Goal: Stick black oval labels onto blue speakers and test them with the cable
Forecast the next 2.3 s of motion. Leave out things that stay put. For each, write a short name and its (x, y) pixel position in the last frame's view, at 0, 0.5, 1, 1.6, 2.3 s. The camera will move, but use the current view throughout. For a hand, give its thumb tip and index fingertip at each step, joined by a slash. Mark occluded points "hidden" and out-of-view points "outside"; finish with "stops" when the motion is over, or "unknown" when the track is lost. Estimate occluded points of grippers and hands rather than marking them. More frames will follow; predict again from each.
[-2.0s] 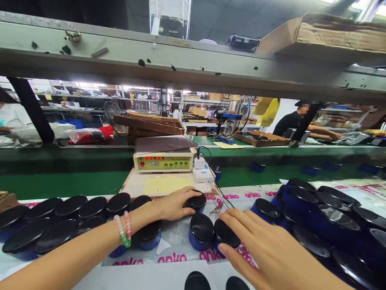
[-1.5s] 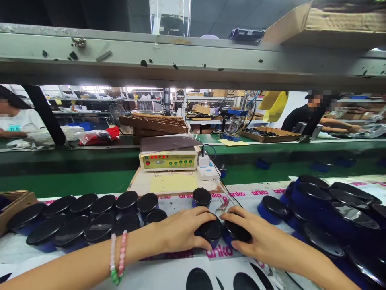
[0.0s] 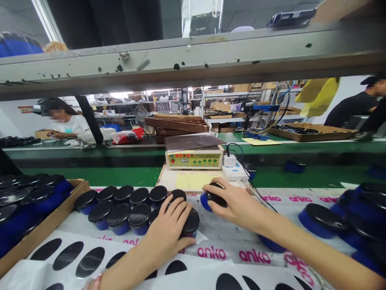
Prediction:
blue speaker with black top: (229, 202) (225, 203) (220, 206) (214, 201) (214, 201)
blue speaker with black top: (213, 197) (195, 202) stops
blue speaker with black top: (273, 241) (273, 241) (273, 241) (271, 232) (266, 230)
blue speaker with black top: (189, 222) (190, 233) stops
left hand: (197, 244)/(195, 208) (201, 254)/(196, 215) (199, 253)/(196, 217) (197, 249)/(195, 216) (197, 249)/(195, 216)
right hand: (209, 202)/(201, 192) (223, 206)/(215, 198) (214, 206)/(206, 197) (282, 249)/(256, 218) (282, 256)/(257, 211)

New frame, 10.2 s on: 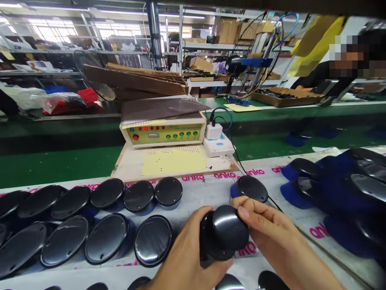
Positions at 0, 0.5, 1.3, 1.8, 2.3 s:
blue speaker with black top: (214, 238) (222, 245) (222, 251) (222, 251) (212, 232)
black oval label: (230, 228) (220, 234) stops
left hand: (221, 258)/(212, 208) (226, 262)/(211, 211) (227, 261)/(211, 212) (226, 260)/(211, 211) (223, 255)/(224, 211)
right hand: (241, 207)/(249, 227) (232, 216)/(239, 235) (226, 215)/(238, 233) (228, 219)/(238, 234) (249, 202)/(254, 190)

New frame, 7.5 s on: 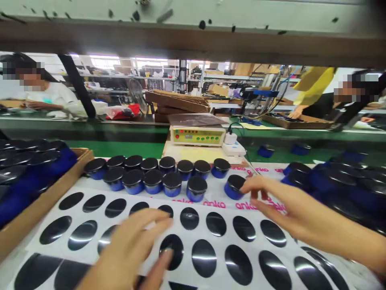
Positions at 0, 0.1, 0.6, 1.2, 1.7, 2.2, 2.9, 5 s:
blue speaker with black top: (235, 187) (235, 187) (235, 187) (238, 189) (239, 191) (240, 191) (240, 190) (230, 181)
black oval label: (244, 228) (244, 228) (251, 230) (244, 178) (242, 184) (243, 186) (243, 187) (230, 178)
white sheet of black oval labels: (175, 246) (175, 246) (168, 217) (176, 202) (176, 202) (176, 202) (176, 202) hidden
left hand: (182, 248)/(192, 224) (207, 264)/(214, 232) (208, 240)/(227, 220) (251, 201)/(239, 177) (250, 203)/(241, 182) stops
right hand: (256, 203)/(245, 195) (253, 219)/(240, 215) (265, 232)/(248, 237) (251, 171)/(255, 182) (249, 176)/(255, 186) (248, 178)/(255, 188) (248, 179)/(252, 183) unknown

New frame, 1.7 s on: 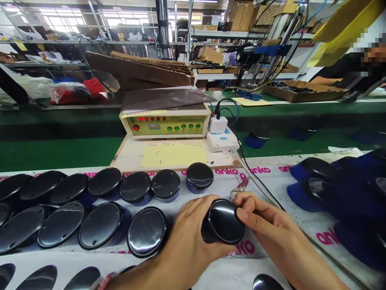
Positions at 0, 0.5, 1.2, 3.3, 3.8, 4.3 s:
blue speaker with black top: (221, 224) (223, 225) (223, 224) (207, 209) stops
black oval label: (227, 221) (227, 223) (227, 222) (207, 207) stops
white sheet of black oval labels: (90, 272) (90, 272) (90, 272) hidden outside outside
right hand: (240, 208)/(248, 222) (237, 210)/(250, 226) (237, 207)/(245, 211) unknown

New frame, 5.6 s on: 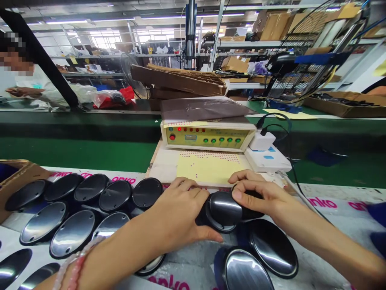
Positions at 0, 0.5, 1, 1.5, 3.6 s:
blue speaker with black top: (221, 213) (221, 215) (220, 216) (220, 215) (240, 253)
black oval label: (225, 208) (221, 211) (219, 211) (219, 211) (242, 241)
left hand: (224, 245)/(211, 196) (224, 242)/(207, 199) (223, 241)/(207, 199) (222, 241)/(207, 200) (229, 227)/(244, 181)

